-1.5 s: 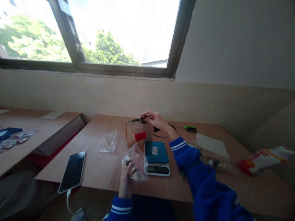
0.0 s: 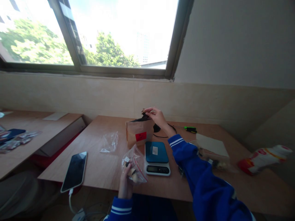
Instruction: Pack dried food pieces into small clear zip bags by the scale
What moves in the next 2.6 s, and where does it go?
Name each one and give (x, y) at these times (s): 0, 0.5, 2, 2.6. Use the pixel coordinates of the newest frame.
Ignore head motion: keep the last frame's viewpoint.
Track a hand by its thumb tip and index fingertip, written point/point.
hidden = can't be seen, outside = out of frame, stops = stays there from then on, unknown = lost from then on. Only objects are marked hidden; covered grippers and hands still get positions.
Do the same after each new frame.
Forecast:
clear zip bag with red seal and dried food pieces: (135, 165) (134, 165) (136, 164) (145, 173)
left hand: (132, 164)/(132, 161) (131, 164)/(132, 161) (133, 163)/(133, 160) (131, 162)/(142, 166)
right hand: (146, 113)/(145, 112) (145, 116)/(142, 117) (154, 132)/(150, 131) (141, 172)/(140, 162)

